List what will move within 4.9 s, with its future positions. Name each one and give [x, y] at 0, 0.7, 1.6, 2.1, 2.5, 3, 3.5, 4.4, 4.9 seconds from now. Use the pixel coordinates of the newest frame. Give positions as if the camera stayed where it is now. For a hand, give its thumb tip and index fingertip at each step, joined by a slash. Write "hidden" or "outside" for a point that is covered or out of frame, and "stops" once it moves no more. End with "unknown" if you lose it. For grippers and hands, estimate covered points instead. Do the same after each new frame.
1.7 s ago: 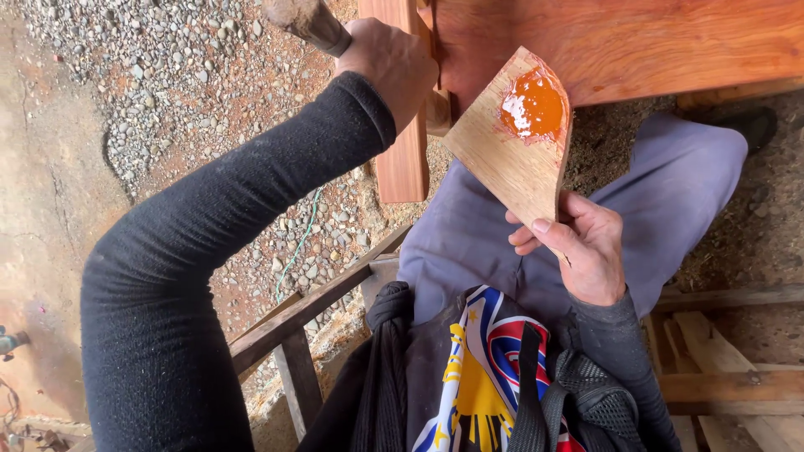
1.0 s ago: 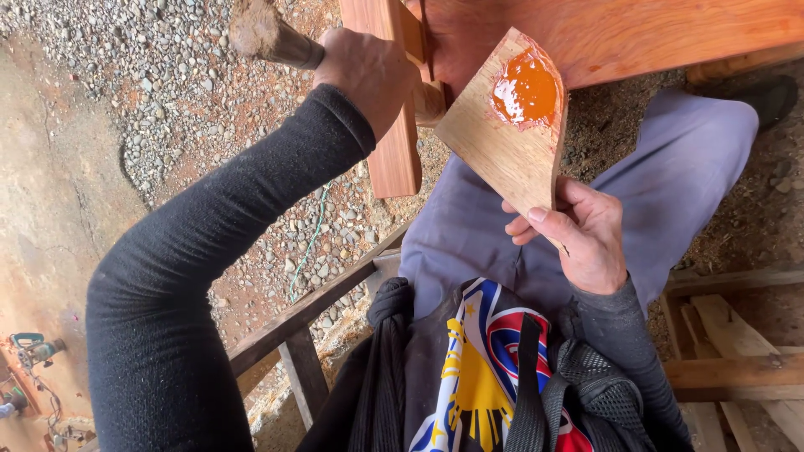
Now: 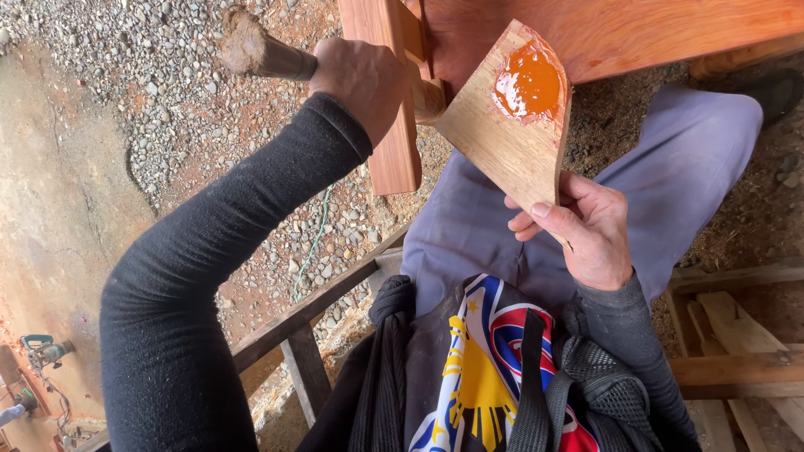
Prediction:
chisel with worn wooden handle: [301, 67] [302, 70] [297, 72] [261, 23] [267, 26] [270, 26] [267, 21] [250, 64] [250, 64]
left hand: [379, 84]/[369, 97] [384, 87]/[377, 94] [381, 88]/[372, 93] [354, 58]/[346, 72] [356, 63]/[345, 77] [356, 65]/[349, 76] [356, 63]/[346, 75] [332, 77]/[343, 81] [337, 78]/[344, 82]

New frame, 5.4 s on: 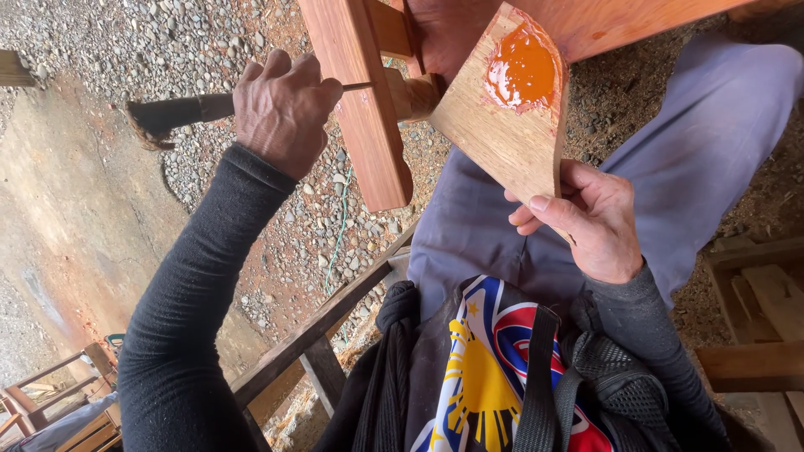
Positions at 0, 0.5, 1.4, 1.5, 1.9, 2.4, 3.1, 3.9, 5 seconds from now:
chisel with worn wooden handle: [231, 105] [225, 107] [228, 105] [227, 106] [219, 116] [219, 125] [214, 132] [222, 93] [218, 83]
left hand: [307, 94]/[325, 98] [297, 91]/[320, 95] [299, 94]/[323, 92] [297, 96]/[321, 93] [295, 93]/[318, 83] [297, 98]/[302, 111] [304, 111]/[300, 118] [300, 89]/[326, 86] [298, 82]/[319, 86]

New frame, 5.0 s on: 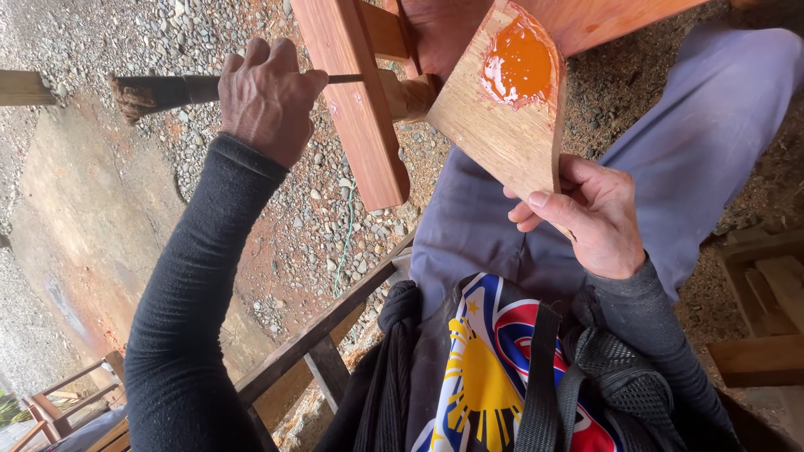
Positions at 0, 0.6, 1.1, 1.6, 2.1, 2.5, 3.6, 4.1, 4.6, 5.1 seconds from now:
chisel with worn wooden handle: [216, 89] [222, 94] [217, 98] [218, 98] [221, 108] [220, 120] [222, 114] stops
left hand: [294, 84]/[315, 87] [298, 91]/[318, 91] [293, 97]/[322, 90] [289, 90]/[321, 79] [287, 97]/[317, 81] [289, 101]/[321, 85] [287, 97]/[318, 89] [289, 102]/[322, 92] [284, 99]/[319, 88] [294, 99]/[323, 91]

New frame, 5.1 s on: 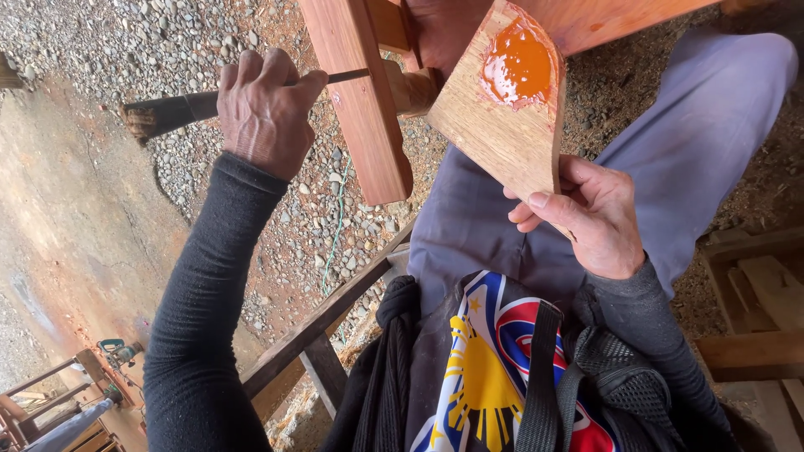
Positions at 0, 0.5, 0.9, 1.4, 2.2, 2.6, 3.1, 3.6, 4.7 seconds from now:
chisel with worn wooden handle: [215, 103] [224, 97] [222, 98] [195, 124] [269, 172] [305, 168] [318, 175] [259, 164] [254, 113]
wood scrap palette with orange filler: [506, 100] [506, 100] [506, 100] [512, 108] [485, 107] [482, 107] [479, 111] [470, 115] [485, 112]
left hand: [288, 89]/[317, 82] [299, 87]/[321, 85] [296, 90]/[320, 86] [265, 89]/[294, 72] [361, 153]/[351, 136] [400, 177]/[386, 168] [408, 178]/[394, 170] [356, 152]/[367, 134] [306, 85]/[325, 68]
right hand: [540, 196]/[526, 179] [541, 195]/[527, 177] [540, 195]/[526, 177] [548, 199]/[533, 183] [524, 198]/[512, 177] [517, 198]/[510, 183] [510, 200]/[509, 189] [510, 203]/[506, 190] [536, 201]/[521, 182]

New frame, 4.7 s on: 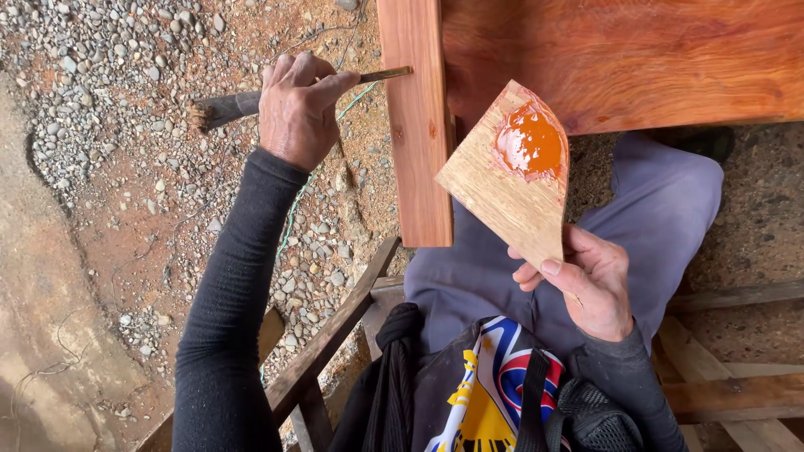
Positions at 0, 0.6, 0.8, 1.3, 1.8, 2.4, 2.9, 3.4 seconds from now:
chisel with worn wooden handle: [256, 102] [260, 101] [262, 101] [264, 109] [270, 125] [266, 138] [259, 129] [248, 25]
left hand: [325, 88]/[353, 79] [336, 84]/[357, 76] [336, 85]/[358, 77] [340, 87]/[359, 81] [343, 94]/[363, 88] [343, 100]/[364, 91] [336, 99]/[356, 88] [320, 45]/[346, 49]

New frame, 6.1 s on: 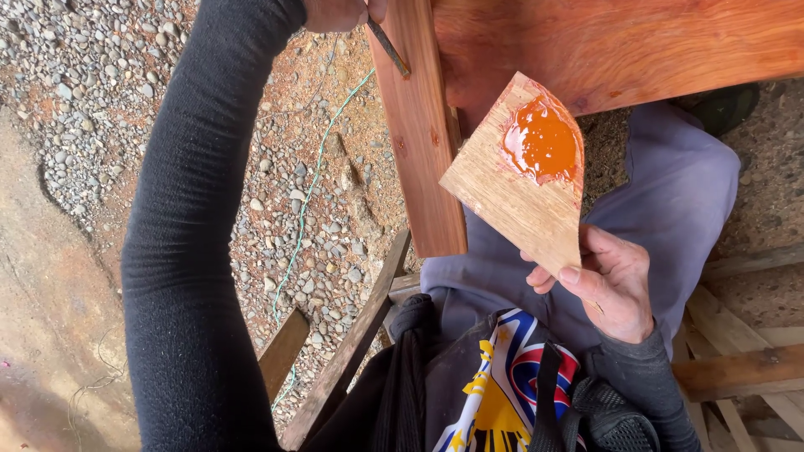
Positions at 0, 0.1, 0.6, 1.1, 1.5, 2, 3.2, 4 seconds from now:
chisel with worn wooden handle: hidden hidden hidden hidden [252, 129] [278, 88] [280, 61] [268, 50]

